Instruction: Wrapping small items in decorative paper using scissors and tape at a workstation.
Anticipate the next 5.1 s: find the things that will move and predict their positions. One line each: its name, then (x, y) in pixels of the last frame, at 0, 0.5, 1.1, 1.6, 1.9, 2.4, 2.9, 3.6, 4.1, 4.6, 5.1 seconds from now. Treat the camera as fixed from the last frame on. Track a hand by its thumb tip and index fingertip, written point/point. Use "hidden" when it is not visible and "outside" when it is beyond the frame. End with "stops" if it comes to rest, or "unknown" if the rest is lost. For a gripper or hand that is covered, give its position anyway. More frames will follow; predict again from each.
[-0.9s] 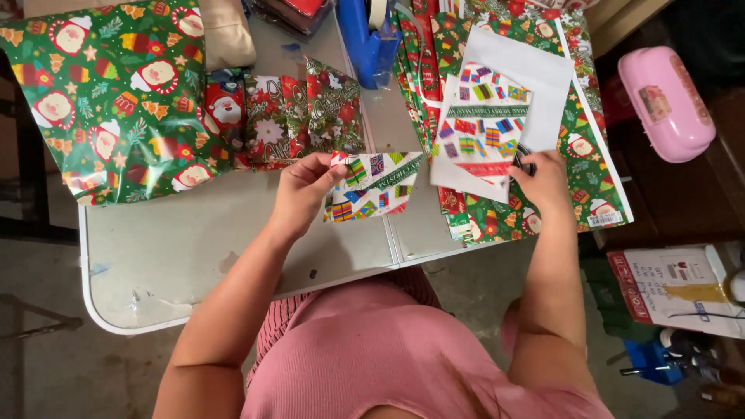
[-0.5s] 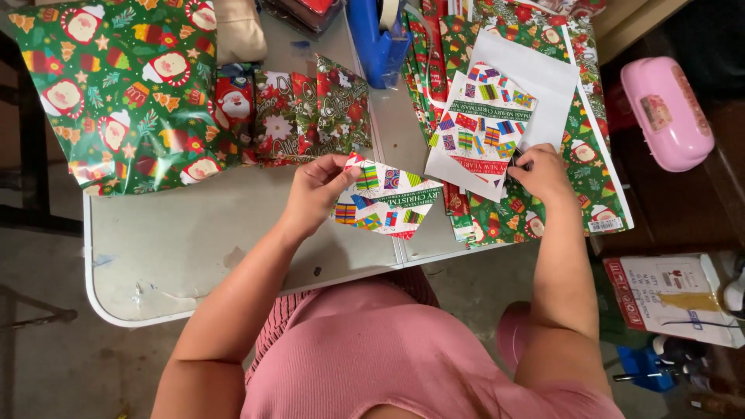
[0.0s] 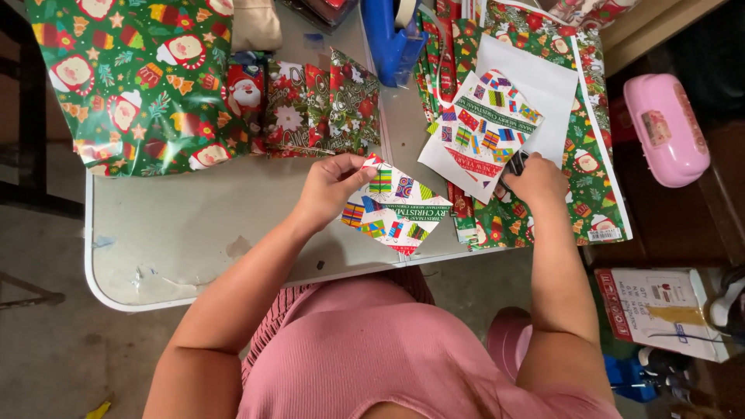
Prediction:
small white gift-print wrapping paper piece: (393, 209) (389, 209) (382, 228) (381, 232) (381, 232) (379, 233) (380, 233) (386, 231) (392, 206) (401, 195) (331, 229)
black-handled scissors: (517, 163) (588, 181) (433, 235) (420, 227) (421, 227) (420, 229) (421, 228) (424, 212) (447, 227) (460, 225) (460, 225)
left hand: (377, 173)/(378, 172) (370, 173)/(372, 179) (374, 182)/(376, 182) (374, 184)/(375, 185) (373, 184)/(375, 184) (373, 185)/(375, 186) (374, 186)/(375, 188) (375, 184)/(379, 186) (365, 168)/(367, 157) (361, 195)/(354, 185) (297, 222)/(289, 197)
right hand: (507, 179)/(529, 170) (613, 207)/(630, 198) (434, 253)/(428, 229) (433, 245)/(428, 228) (431, 243)/(428, 228) (428, 245)/(425, 231) (426, 245)/(423, 230) (432, 238)/(434, 220) (445, 217)/(452, 197) (453, 181)/(461, 161) (430, 180)/(433, 170)

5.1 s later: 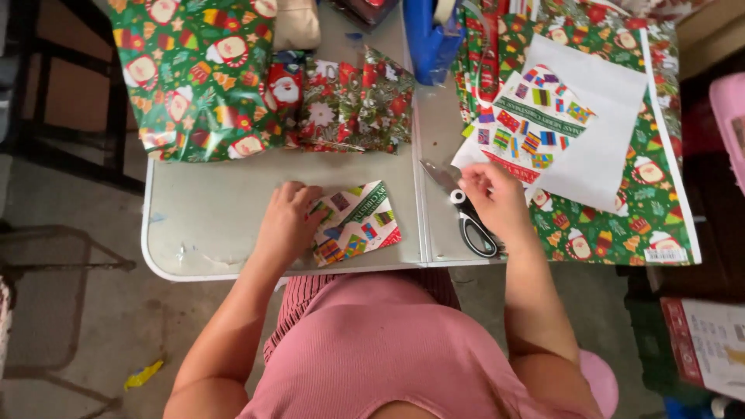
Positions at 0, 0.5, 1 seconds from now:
left hand: (323, 213)/(317, 189) (342, 226)/(328, 182) (345, 251)/(338, 171)
right hand: (457, 179)/(461, 169) outside (358, 11)/outside

